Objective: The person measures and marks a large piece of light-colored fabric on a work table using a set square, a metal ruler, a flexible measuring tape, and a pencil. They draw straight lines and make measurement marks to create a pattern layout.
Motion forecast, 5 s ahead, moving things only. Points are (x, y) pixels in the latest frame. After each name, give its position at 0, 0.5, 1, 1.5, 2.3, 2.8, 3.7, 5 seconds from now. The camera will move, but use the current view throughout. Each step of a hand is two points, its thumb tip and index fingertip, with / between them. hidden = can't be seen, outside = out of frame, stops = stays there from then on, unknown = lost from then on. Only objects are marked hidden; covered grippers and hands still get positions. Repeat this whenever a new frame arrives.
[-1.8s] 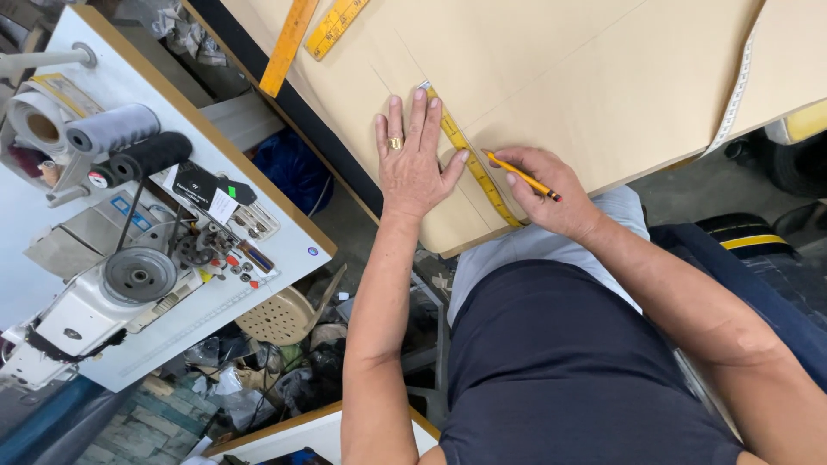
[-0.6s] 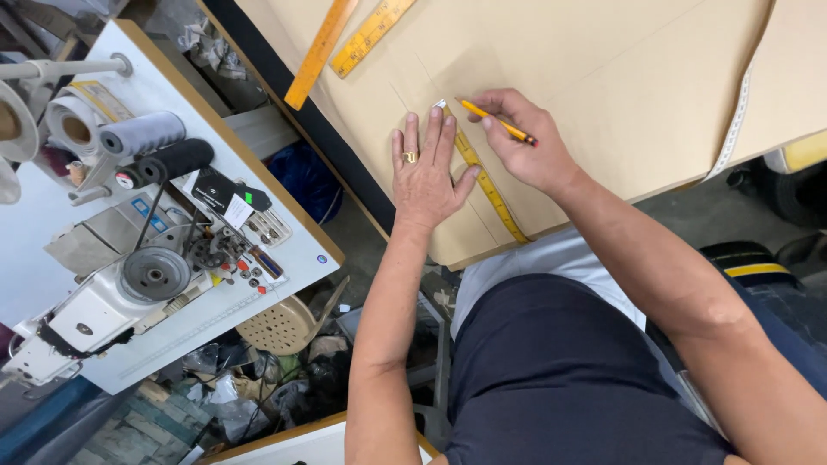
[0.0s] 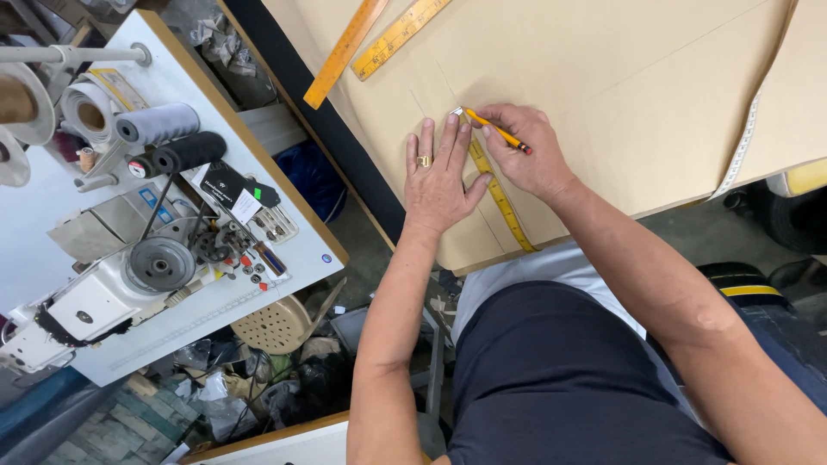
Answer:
yellow pencil: (496, 130) (493, 133) (492, 124) (489, 124) (558, 219) (546, 229) (545, 235) (546, 242)
left hand: (492, 175)/(468, 123) (493, 175)/(468, 125) (492, 174)/(468, 125) (492, 175)/(468, 126) (494, 176)/(467, 127) (490, 188)/(467, 128) (497, 200)/(466, 128) (499, 200)/(467, 128)
right hand: (488, 126)/(474, 114) (483, 129)/(474, 116) (481, 122)/(470, 110) (477, 122)/(466, 109) (548, 215)/(538, 198) (534, 224)/(525, 209) (535, 232)/(527, 215) (537, 239)/(530, 222)

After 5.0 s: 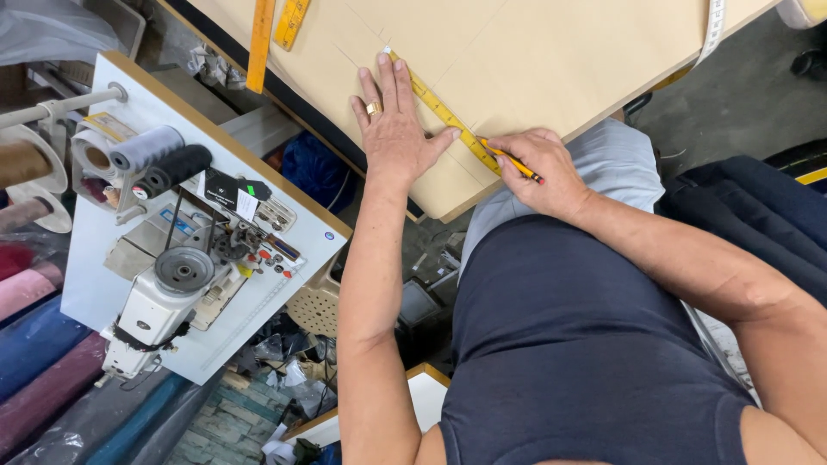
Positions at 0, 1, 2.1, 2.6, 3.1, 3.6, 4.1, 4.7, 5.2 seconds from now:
yellow pencil: (510, 160) (512, 158) (667, 71) outside outside outside outside outside outside
yellow and white measuring tape: (450, 119) (451, 119) (498, 111) outside outside outside outside outside outside
left hand: (457, 130)/(398, 63) (458, 130)/(398, 61) (507, 121)/(438, 60) (626, 9)/outside outside outside outside outside outside
right hand: (500, 159)/(489, 143) (502, 157)/(491, 142) (644, 86)/(636, 54) outside outside outside outside outside outside

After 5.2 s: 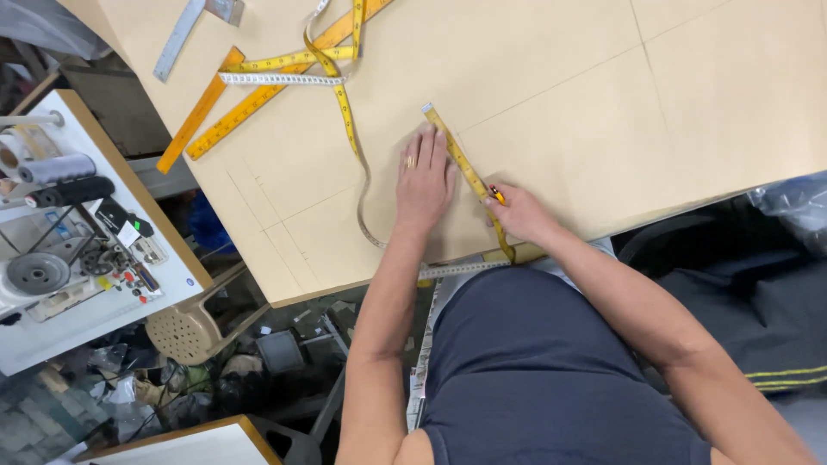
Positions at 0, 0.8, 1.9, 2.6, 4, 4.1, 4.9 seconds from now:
yellow pencil: (498, 195) (521, 249) (501, 149) (460, 98) (444, 87) (444, 88) (488, 132)
left hand: (454, 165)/(441, 134) (459, 152)/(433, 100) stops
right hand: (488, 199)/(484, 203) (508, 252)/(510, 261) (499, 145)/(489, 138) (456, 100)/(448, 87) (440, 87)/(431, 72) (440, 87)/(430, 72) (484, 133)/(478, 115)

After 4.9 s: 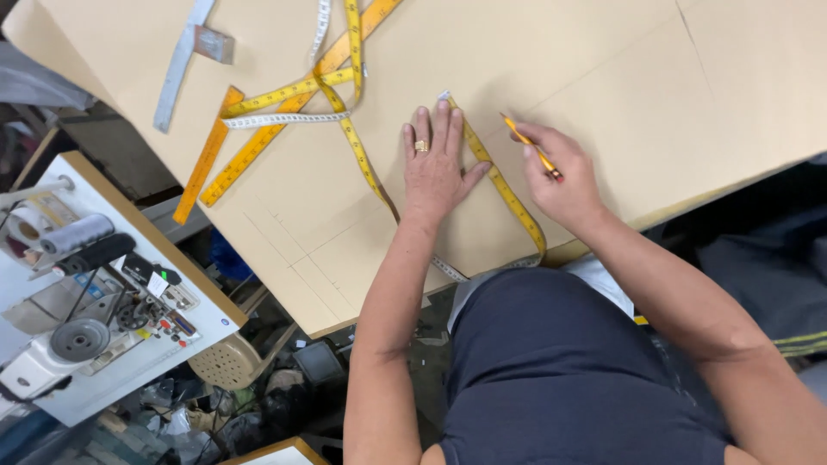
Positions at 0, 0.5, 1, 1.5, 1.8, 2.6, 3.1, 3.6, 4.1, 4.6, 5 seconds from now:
yellow pencil: (531, 146) (560, 212) (553, 215) (547, 217) (548, 217) (528, 235) (529, 237) (554, 225) (552, 226) (612, 230) (661, 223)
yellow and white measuring tape: (494, 173) (499, 177) (498, 173) (497, 174) (495, 173) (497, 172) (499, 174) (498, 179) (498, 179) (506, 188) (583, 163)
left hand: (489, 161)/(455, 109) (491, 162)/(457, 109) (499, 180)/(457, 108) (501, 182)/(457, 109) (499, 182)/(457, 109) (499, 182)/(456, 109) (497, 187)/(490, 164) (512, 204)/(486, 157) (510, 204)/(485, 156) (512, 211)/(488, 157) (591, 193)/(572, 138)
right hand: (527, 148)/(517, 128) (555, 212)/(544, 198) (548, 215)/(538, 200) (542, 217)/(534, 201) (542, 216)/(534, 201) (518, 246)/(514, 223) (521, 246)/(513, 223) (548, 224)/(539, 206) (545, 224)/(534, 209) (601, 235)/(601, 210) (645, 212)/(645, 200)

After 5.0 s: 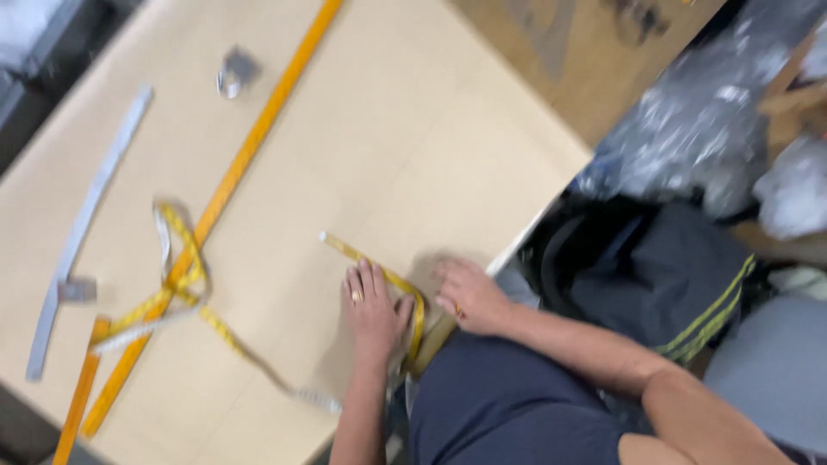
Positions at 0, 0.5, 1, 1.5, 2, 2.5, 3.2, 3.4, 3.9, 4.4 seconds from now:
yellow pencil: (452, 305) (513, 203) (515, 156) (492, 170) (505, 191) (571, 192) (568, 246) (578, 250) (611, 275) (566, 262)
yellow and white measuring tape: (394, 279) (455, 176) (504, 173) (497, 194) (486, 197) (467, 224) (432, 275) (426, 231) (429, 199) (433, 190)
left hand: (413, 298)/(375, 266) (475, 197)/(465, 180) (519, 209)/(491, 186) (480, 254)/(469, 251) (482, 191)/(483, 186) (379, 228)/(379, 231) (353, 222)/(357, 219) (363, 160)/(364, 157) (374, 172)/(351, 148) (393, 154)/(361, 130)
right hand: (435, 302)/(436, 292) (505, 204)/(509, 213) (504, 163)/(506, 177) (481, 176)/(481, 188) (505, 205)/(511, 217) (566, 203)/(574, 218) (557, 255)/(562, 264) (563, 259)/(567, 272) (581, 279)/(577, 287) (550, 272)/(546, 269)

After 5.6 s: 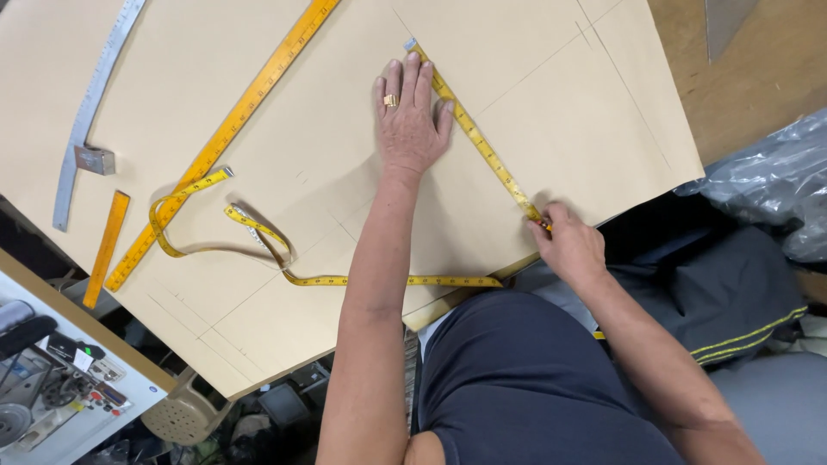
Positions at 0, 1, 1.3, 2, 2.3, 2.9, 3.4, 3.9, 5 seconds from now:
yellow pencil: (545, 225) (576, 269) (584, 260) (543, 189) (526, 132) (447, 56) (447, 57) (441, 51) (558, 198)
right hand: (531, 223)/(549, 219) (560, 264)/(573, 269) (568, 250)/(559, 256) (541, 183)/(525, 177) (520, 126)/(506, 118) (442, 54)/(431, 45) (444, 58)/(431, 47) (436, 52)/(424, 38) (552, 196)/(544, 179)

